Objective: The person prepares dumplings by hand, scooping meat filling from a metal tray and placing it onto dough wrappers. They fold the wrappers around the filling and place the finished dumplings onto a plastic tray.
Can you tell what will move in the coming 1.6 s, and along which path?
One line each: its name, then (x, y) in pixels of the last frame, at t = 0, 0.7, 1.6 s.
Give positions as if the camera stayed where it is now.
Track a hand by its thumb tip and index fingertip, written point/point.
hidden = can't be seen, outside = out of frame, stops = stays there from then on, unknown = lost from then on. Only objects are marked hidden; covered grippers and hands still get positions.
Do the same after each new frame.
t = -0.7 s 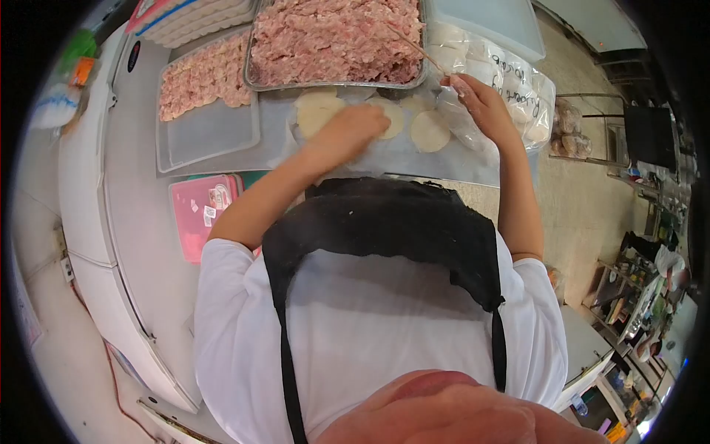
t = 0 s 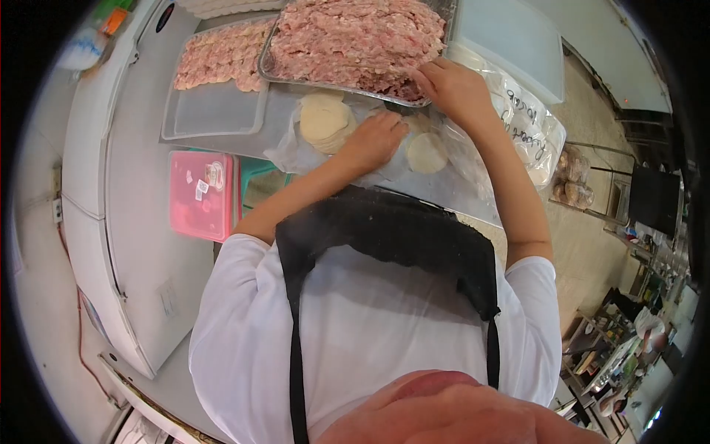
metal filling spatula: (388, 60) (344, 53) (321, 36)
round dough wrapper: (383, 120) (315, 88) hidden
left hand: (397, 142)/(403, 132) (301, 76)/(314, 67) outside
right hand: (417, 74)/(426, 72) (353, 54)/(361, 60) (359, 60)/(363, 46)

